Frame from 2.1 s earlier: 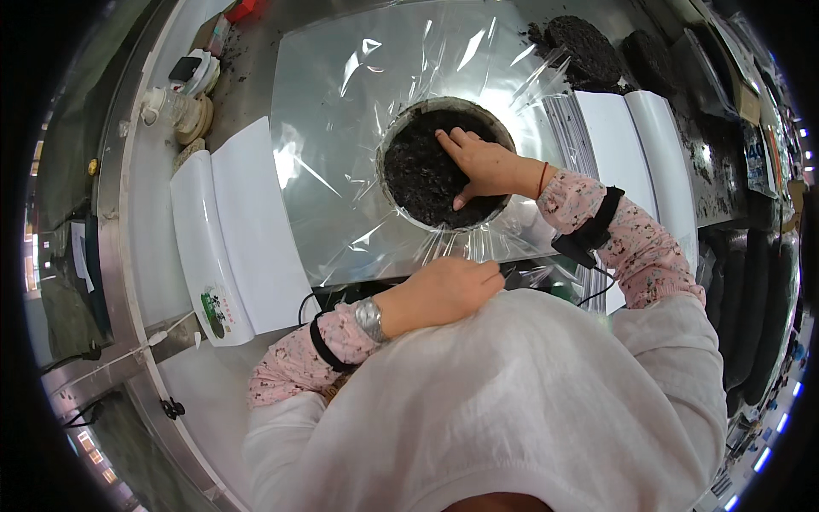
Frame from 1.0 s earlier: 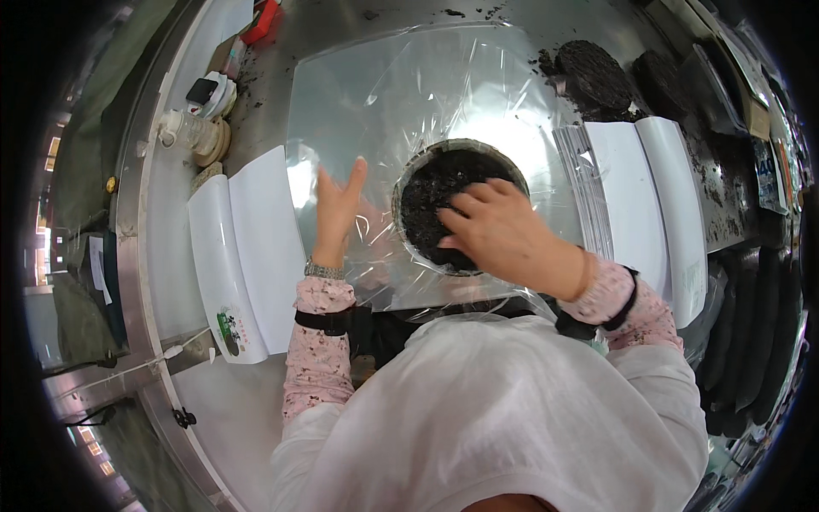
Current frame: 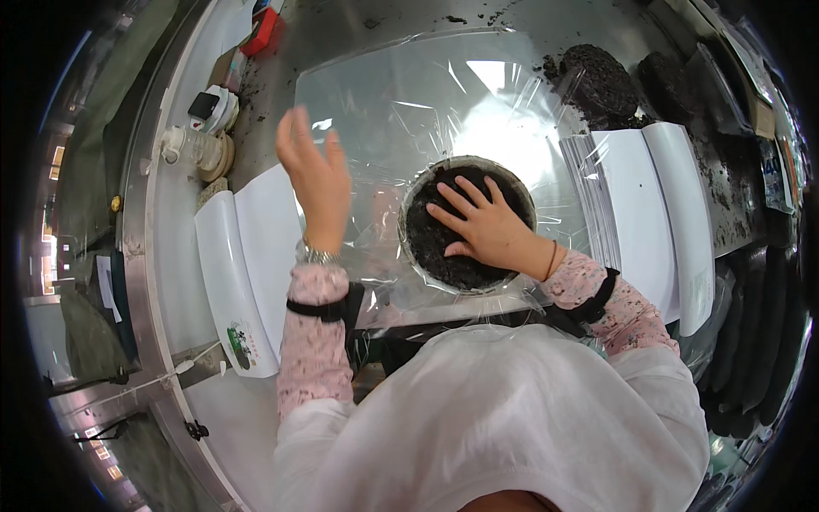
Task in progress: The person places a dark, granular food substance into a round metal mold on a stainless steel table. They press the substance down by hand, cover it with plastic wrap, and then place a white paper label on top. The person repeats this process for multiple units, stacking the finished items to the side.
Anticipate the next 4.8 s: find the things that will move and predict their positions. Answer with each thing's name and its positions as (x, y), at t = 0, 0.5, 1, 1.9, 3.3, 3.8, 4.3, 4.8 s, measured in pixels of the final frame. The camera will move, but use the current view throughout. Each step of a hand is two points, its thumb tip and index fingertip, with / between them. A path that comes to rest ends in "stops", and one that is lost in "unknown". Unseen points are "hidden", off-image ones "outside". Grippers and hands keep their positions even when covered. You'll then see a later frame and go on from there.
dark dried seaweed disc: (600, 82) (600, 82) (595, 72) (454, 227) (464, 231) (462, 231) (464, 231) (468, 223)
left hand: (339, 143)/(321, 122) (506, 307)/(522, 281) (507, 309)/(522, 280) (411, 209)/(382, 190) (479, 253)/(471, 253) (446, 258)/(450, 247) (440, 265)/(451, 245) (396, 330)/(405, 310)
right hand: (443, 245)/(431, 202) (500, 152)/(503, 143) (599, 91)/(606, 69) (495, 190)/(507, 168) (476, 219)/(473, 212) (449, 251)/(432, 212) unknown

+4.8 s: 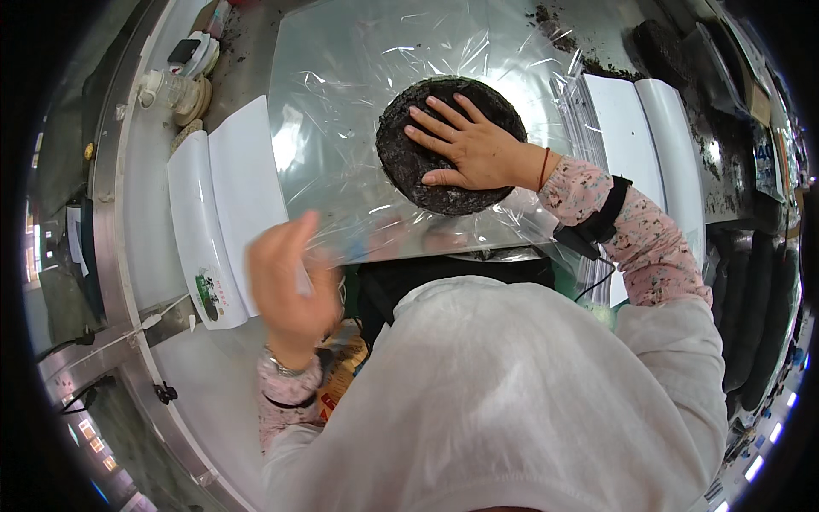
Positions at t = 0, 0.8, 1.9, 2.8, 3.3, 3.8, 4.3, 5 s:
dark dried seaweed disc: (452, 145) (448, 155) (463, 172) stops
clear plastic wrap sheet: (447, 145) (445, 154) (474, 164) (467, 152) (471, 167) (465, 170) stops
left hand: (370, 253)/(380, 226) (438, 285)/(427, 242) (449, 198)/(452, 181) (485, 200)/(470, 153) (467, 173)/(452, 140) (464, 188)/(458, 124) (494, 210)/(485, 160) (481, 196)/(479, 159)
right hand: (427, 182)/(409, 129) (428, 192)/(408, 139) (536, 304)/(540, 252) (581, 129)/(544, 98) (517, 142)/(504, 127) (467, 158)/(461, 140) (489, 113)/(468, 109) (664, 261)/(667, 255)

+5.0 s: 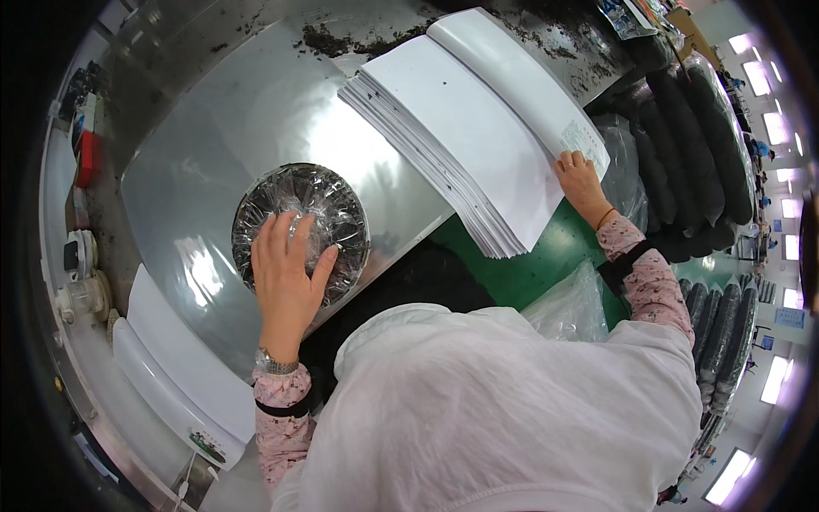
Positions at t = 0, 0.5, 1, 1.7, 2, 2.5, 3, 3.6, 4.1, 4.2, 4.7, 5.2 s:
round metal ring mold: hidden hidden hidden hidden hidden hidden (308, 231) (307, 234) (310, 247) (309, 251) (338, 252) (228, 312)
dark dried seaweed disc: (301, 234) (301, 234) (301, 234) (301, 234) (301, 234) (301, 234) (301, 234) (301, 234) (301, 234) (301, 234) (301, 234) (321, 197)
clear plastic wrap sheet: (301, 233) (285, 243) (277, 244) (263, 245) (259, 265) (259, 265) (259, 265) (259, 265) (259, 265) (259, 265) (259, 265) (312, 205)
round white text label: (578, 141) (595, 110) (308, 230) (290, 242) (296, 242) (298, 242) (308, 240) (308, 240) (308, 240) (308, 240) (310, 219) (311, 202)
left hand: (328, 248)/(307, 218) (332, 250)/(309, 217) (337, 262)/(306, 226) (337, 265)/(291, 219) (299, 297)/(279, 248) (278, 276)/(268, 249) (232, 231)/(243, 217) (239, 222)/(246, 213) (246, 232)/(241, 221) (248, 232)/(241, 218) (279, 276)/(266, 243) (190, 333)/(185, 329)
right hand: (566, 172)/(565, 165) (609, 134)/(595, 130) (361, 262)/(320, 223) (291, 247)/(264, 196) (282, 247)/(260, 200) (288, 284)/(256, 238) (307, 350)/(267, 278) (293, 297)/(257, 250) (310, 311)/(271, 262) (311, 308)/(274, 257) (299, 290)/(251, 250) (361, 163)/(352, 165)

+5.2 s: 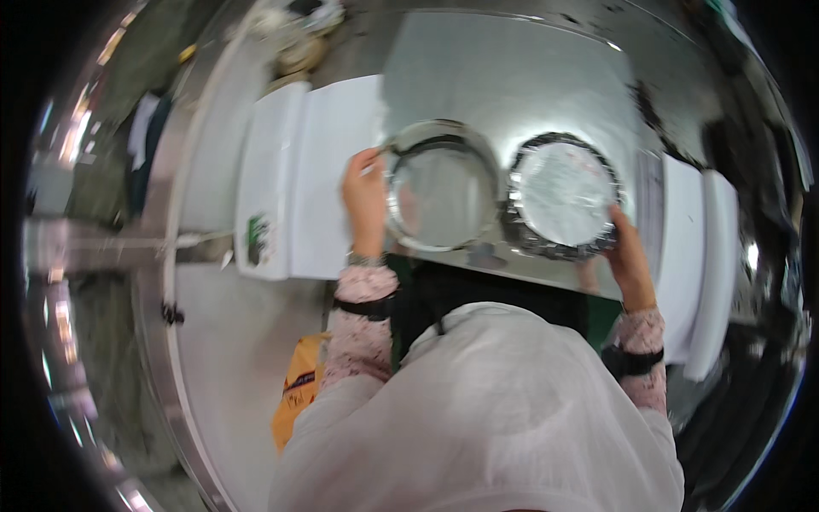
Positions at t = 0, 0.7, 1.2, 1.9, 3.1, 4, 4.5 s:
dark dried seaweed disc: (562, 196) (563, 223) stops
clear plastic wrap sheet: (562, 196) (563, 223) stops
round green and white label: (260, 239) (264, 237) (261, 237) (263, 237) (232, 279) (582, 221) (578, 218)
left hand: (377, 160)/(372, 153) (293, 248)/(289, 243) (289, 248)/(280, 242) (287, 247)/(284, 246) (244, 303)/(242, 306) (542, 264)/(558, 249) (563, 259)/(570, 231)
right hand: (623, 211)/(608, 204) (575, 291)/(563, 252) (573, 289)/(561, 252) (573, 288)/(560, 252) (573, 291)/(561, 255) (605, 207)/(614, 215) (603, 209)/(623, 198)

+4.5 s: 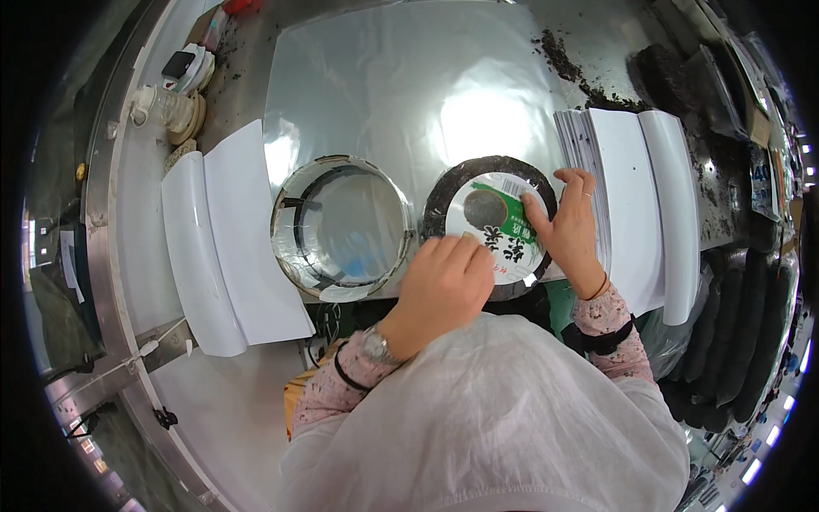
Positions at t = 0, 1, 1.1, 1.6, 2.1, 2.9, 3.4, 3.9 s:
round metal ring mold: (342, 228) (342, 228) (342, 228) (426, 176) (451, 240) (429, 146) stops
dark dried seaweed disc: hidden (677, 77) (677, 77) (677, 77) (677, 77) (677, 77) (668, 71) (600, 43)
clear plastic wrap sheet: hidden hidden hidden (407, 129) (412, 156) (428, 144) stops
left hand: (493, 271)/(492, 240) (482, 275)/(496, 248) (464, 282)/(478, 261) (407, 276)/(401, 261) (393, 199)/(393, 201) (379, 285)/(358, 248) (362, 290)/(337, 247) (365, 282)/(342, 240)
right hand: (530, 195)/(551, 176) outside (354, 37)/(339, 10) (478, 237)/(483, 221) (515, 318)/(530, 296) (538, 225)/(543, 195) (649, 102)/(670, 75) (586, 84)/(591, 50)

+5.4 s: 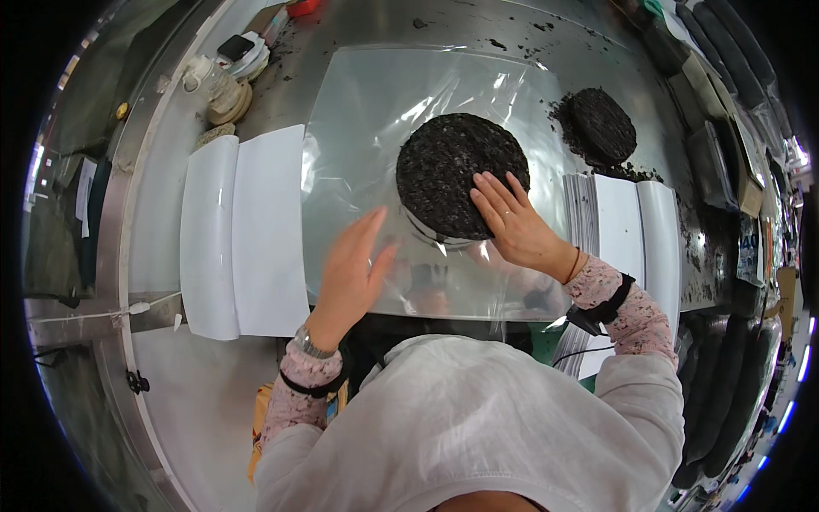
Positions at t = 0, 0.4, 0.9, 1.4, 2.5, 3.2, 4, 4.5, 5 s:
dark dried seaweed disc: (462, 175) (457, 175) (454, 181) (461, 221) (459, 228) (461, 230) (470, 220) (470, 220) hidden
dark dried seaweed disc: (600, 125) (600, 125) (600, 125) (600, 125) (600, 125) (600, 125) (600, 125) (625, 111) (473, 226)
clear plastic wrap sheet: (448, 192) (448, 192) (448, 192) (466, 218) (462, 217) stops
left hand: (394, 249)/(385, 207) (457, 218)/(434, 137) (449, 229)/(432, 163) (464, 335)/(480, 322) (461, 140)/(444, 138) (474, 259)/(495, 219) (481, 292)/(519, 273) (490, 295)/(515, 267) (372, 223)/(368, 191)
right hand: (496, 225)/(478, 187) (477, 207)/(480, 135) (467, 219)/(461, 158) (469, 254)/(472, 187) (436, 254)/(433, 204) (549, 172)/(555, 162) (545, 140)/(562, 116) (621, 139)/(630, 122) (511, 282)/(486, 244)

